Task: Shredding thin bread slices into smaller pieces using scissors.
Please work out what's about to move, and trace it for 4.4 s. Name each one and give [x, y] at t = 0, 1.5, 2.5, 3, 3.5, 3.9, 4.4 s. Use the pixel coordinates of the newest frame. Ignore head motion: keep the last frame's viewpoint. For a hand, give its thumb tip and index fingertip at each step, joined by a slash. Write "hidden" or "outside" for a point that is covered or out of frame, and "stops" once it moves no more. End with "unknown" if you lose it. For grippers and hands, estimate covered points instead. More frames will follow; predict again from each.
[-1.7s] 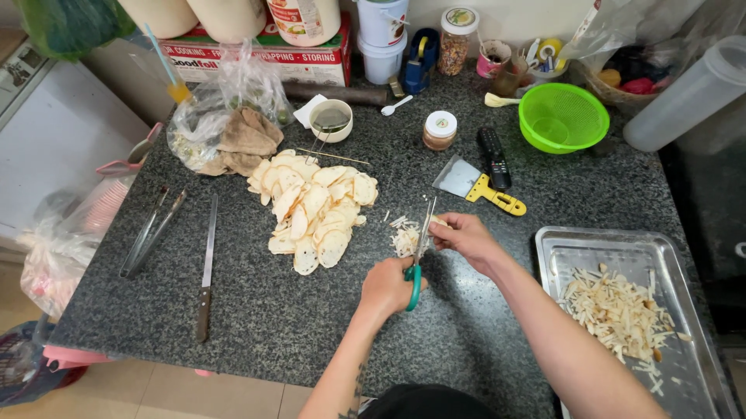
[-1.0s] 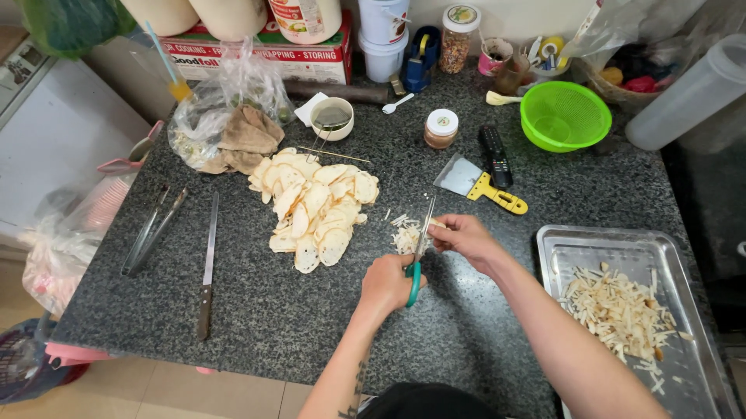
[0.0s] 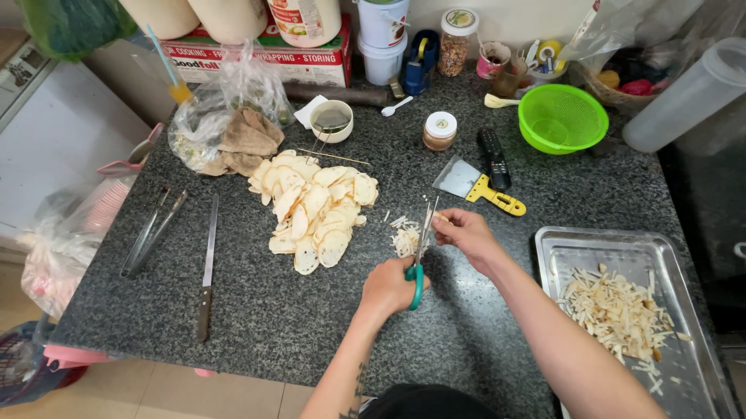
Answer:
left hand: [425, 282]/[419, 265] [423, 282]/[417, 280] [426, 284]/[418, 262] [424, 281]/[417, 280] [420, 283]/[414, 282] [422, 282]/[421, 271] [425, 284]/[419, 267]

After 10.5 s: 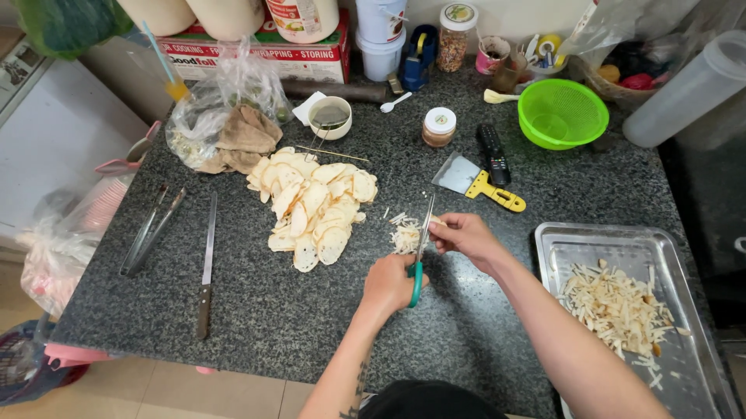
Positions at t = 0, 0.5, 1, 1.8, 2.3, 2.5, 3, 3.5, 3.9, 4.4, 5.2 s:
right hand: [430, 226]/[429, 228] [435, 215]/[435, 215] [430, 220]/[430, 222] [430, 219]/[430, 220] [431, 218]/[433, 217] [433, 212]/[434, 212] [431, 217]/[431, 217] [429, 225]/[428, 224] [436, 213]/[437, 211] [431, 217]/[431, 215] [432, 221]/[434, 219]

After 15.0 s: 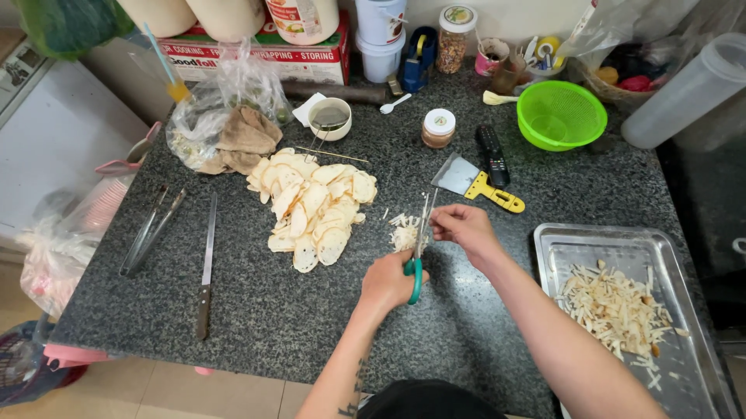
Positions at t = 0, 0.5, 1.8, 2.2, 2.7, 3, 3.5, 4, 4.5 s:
teal-handled scissors: [418, 248] [419, 248] [418, 249] [416, 250] [417, 251] [419, 250] [418, 252] [419, 252] [403, 253]
left hand: [425, 278]/[417, 261] [422, 278]/[417, 272] [420, 280]/[414, 279] [419, 278]/[415, 276] [422, 280]/[414, 279] [422, 279]/[418, 277] [423, 281]/[418, 275] [423, 281]/[419, 270] [412, 281]/[407, 264]

